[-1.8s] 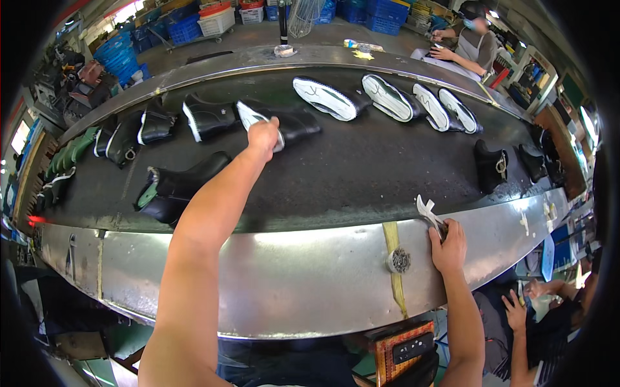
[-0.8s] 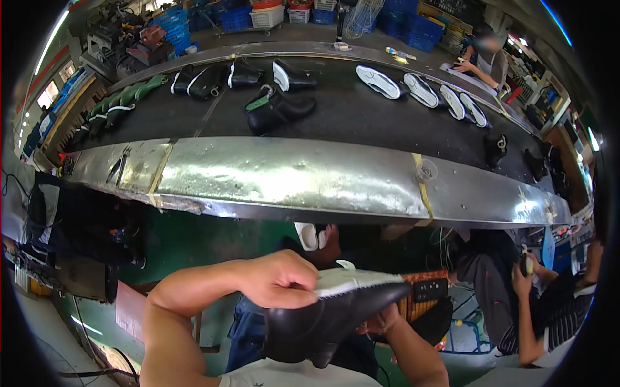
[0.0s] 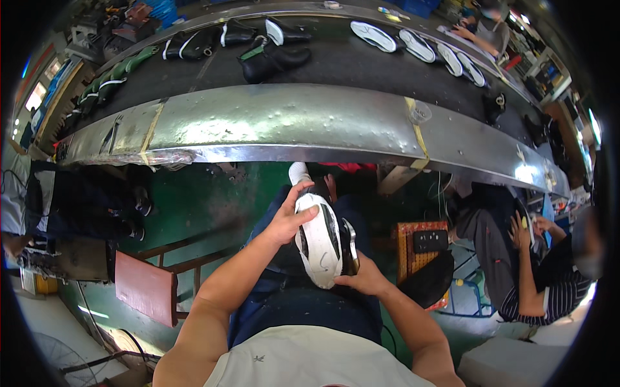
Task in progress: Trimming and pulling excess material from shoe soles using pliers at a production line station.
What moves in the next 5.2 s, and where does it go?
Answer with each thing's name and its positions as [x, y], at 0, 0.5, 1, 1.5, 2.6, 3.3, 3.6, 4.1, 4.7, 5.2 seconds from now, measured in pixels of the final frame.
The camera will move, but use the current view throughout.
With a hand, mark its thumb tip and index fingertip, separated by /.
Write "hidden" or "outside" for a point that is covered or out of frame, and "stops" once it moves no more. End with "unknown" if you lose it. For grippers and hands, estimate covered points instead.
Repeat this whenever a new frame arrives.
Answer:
metal lasting pliers: [351, 245] [376, 260] [375, 253] [379, 247] [371, 243] [388, 226] [375, 246] [359, 250] [343, 265] [342, 265]
black ankle boot with white insole: [319, 239] [345, 253] [353, 252] [355, 250] [350, 253] [352, 253] [349, 250] [324, 251] [332, 250] [333, 249]
left hand: [317, 210]/[313, 185] [350, 227]/[349, 205] [356, 232]/[357, 204] [359, 237]/[360, 206] [352, 229]/[360, 209] [353, 228]/[357, 207] [342, 250]/[330, 229] [310, 255]/[319, 241] [321, 278]/[309, 241] [323, 281]/[306, 240]
right hand: [335, 280]/[340, 252] [373, 284]/[371, 270] [372, 269]/[363, 266] [383, 252]/[371, 251] [368, 257]/[371, 256] [382, 244]/[381, 249] [363, 260]/[373, 254] [350, 275]/[356, 263] [361, 279]/[357, 256] [360, 276]/[357, 259]

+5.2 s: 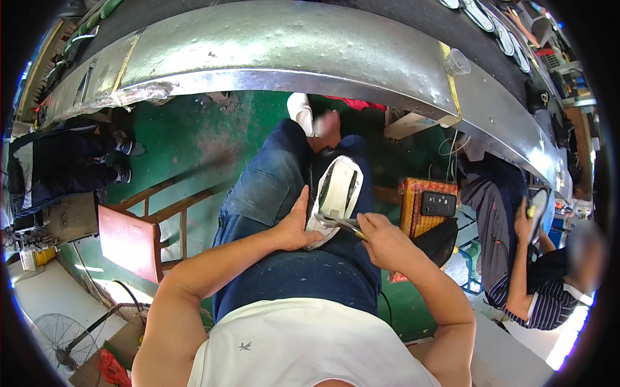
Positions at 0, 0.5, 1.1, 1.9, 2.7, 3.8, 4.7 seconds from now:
metal lasting pliers: [344, 223] [333, 214] [341, 205] [356, 167] [342, 207] [366, 222] [350, 203]
left hand: [319, 237]/[302, 186] [302, 188]/[315, 192] [308, 191]/[302, 177] [324, 206]/[332, 180] [318, 217]/[301, 186] [325, 209]/[324, 179] [316, 188]/[322, 179]
right hand: [363, 240]/[361, 219] [347, 239]/[354, 230] [353, 228]/[358, 213] [358, 187]/[362, 188] [347, 221]/[355, 227] [367, 251]/[368, 239] [360, 225]/[372, 225]

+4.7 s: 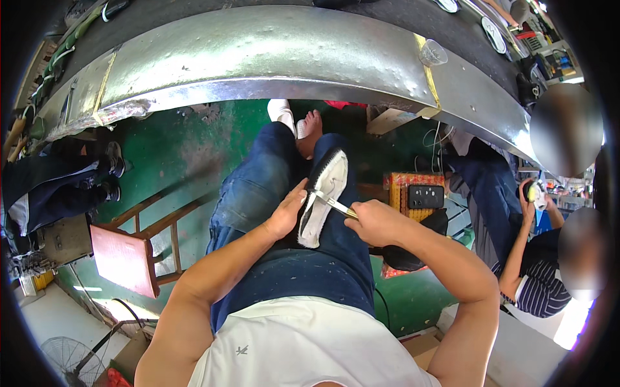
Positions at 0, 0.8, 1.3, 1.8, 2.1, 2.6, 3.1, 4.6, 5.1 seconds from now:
metal lasting pliers: [335, 204] [334, 190] [340, 201] [337, 157] [337, 167] [332, 199] [344, 206] [462, 61] [456, 56]
black ankle boot with white insole: [323, 197] [321, 188] [323, 190] [321, 191] [322, 191] [322, 193] [324, 190] [409, 3] [409, 3]
left hand: [301, 191]/[307, 182] [316, 188]/[300, 162] [319, 196]/[320, 165] [318, 193]/[325, 171] [319, 195]/[312, 163] [311, 213]/[296, 172] [320, 206]/[306, 172] outside outside
right hand: [347, 225]/[359, 225] [334, 211]/[340, 210] [337, 209]/[332, 220] [342, 171]/[347, 187] [343, 179]/[344, 195] [337, 211]/[345, 211] [350, 223]/[356, 226] [461, 72]/[470, 69] [456, 69]/[466, 65]

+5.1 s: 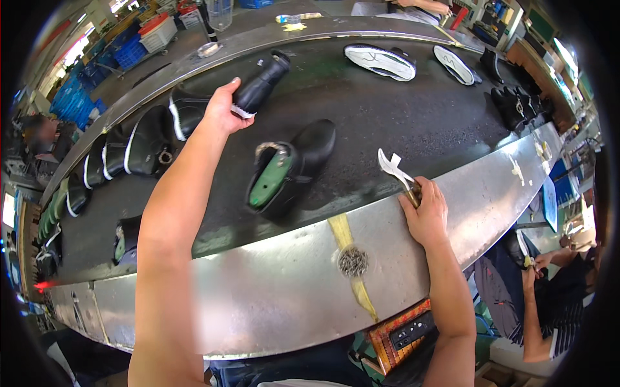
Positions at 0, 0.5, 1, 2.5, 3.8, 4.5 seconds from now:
metal lasting pliers: [400, 177] [411, 173] [366, 341] outside [270, 385] hidden
black ankle boot with white insole: [260, 87] [98, 283] outside outside outside [274, 379]
black ankle boot on green last: [131, 240] [131, 240] [131, 240] [131, 240] [131, 240] [183, 231]
left hand: [239, 79]/[245, 87] [85, 336]/[103, 268] outside outside/[240, 370] outside/[244, 366] [154, 219]/[167, 218]
right hand: [404, 199]/[416, 182] [410, 199]/[422, 182] [352, 360]/[358, 346] outside outside [283, 385]/[289, 373]

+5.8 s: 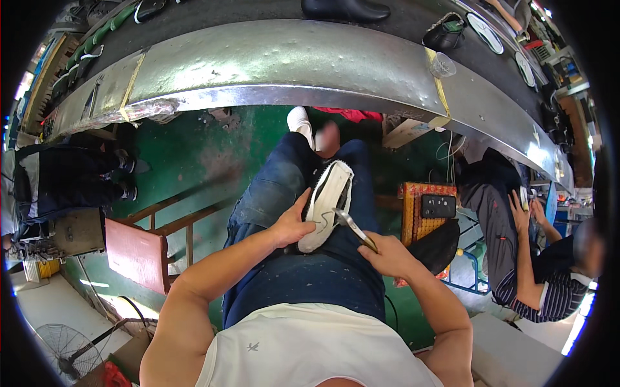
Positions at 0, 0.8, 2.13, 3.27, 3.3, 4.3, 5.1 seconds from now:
metal lasting pliers: [356, 229] [330, 210] [358, 194] [381, 215] [382, 215] [368, 218] [361, 215]
black ankle boot with white insole: [325, 205] [322, 201] [323, 199] [328, 176] [327, 175] [348, 206] [340, 197]
left hand: [314, 225]/[310, 190] [294, 189]/[307, 192] [320, 204]/[324, 181] [307, 205]/[310, 159] [306, 193]/[310, 147] [330, 193]/[333, 187] [332, 214]/[324, 181]
right hand: [363, 250]/[361, 239] [340, 230]/[347, 224] [365, 205]/[370, 203] [381, 219]/[372, 229] [384, 221]/[375, 230] [379, 240]/[382, 231] [376, 216]/[372, 208]

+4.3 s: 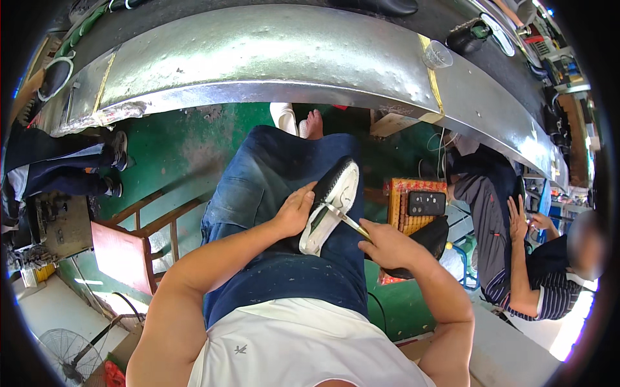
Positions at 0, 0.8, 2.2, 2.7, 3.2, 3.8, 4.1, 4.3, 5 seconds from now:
metal lasting pliers: [349, 221] [343, 214] [339, 216] [369, 196] [354, 184] [350, 232] [328, 234] [324, 230] [334, 245]
left hand: [309, 192]/[313, 184] [311, 216]/[304, 179] [317, 203]/[330, 177] [326, 202]/[339, 181] [326, 202]/[320, 171] [326, 208]/[320, 168] [328, 208]/[321, 170] [324, 207]/[319, 170] [318, 233]/[308, 190]
right hand: [360, 244]/[364, 234] [358, 216]/[354, 207] [332, 225]/[329, 231] [372, 214]/[367, 217] [357, 198]/[356, 209] [356, 249]/[359, 249] [340, 254]/[347, 244] [336, 248]/[347, 240] [346, 258]/[352, 253]

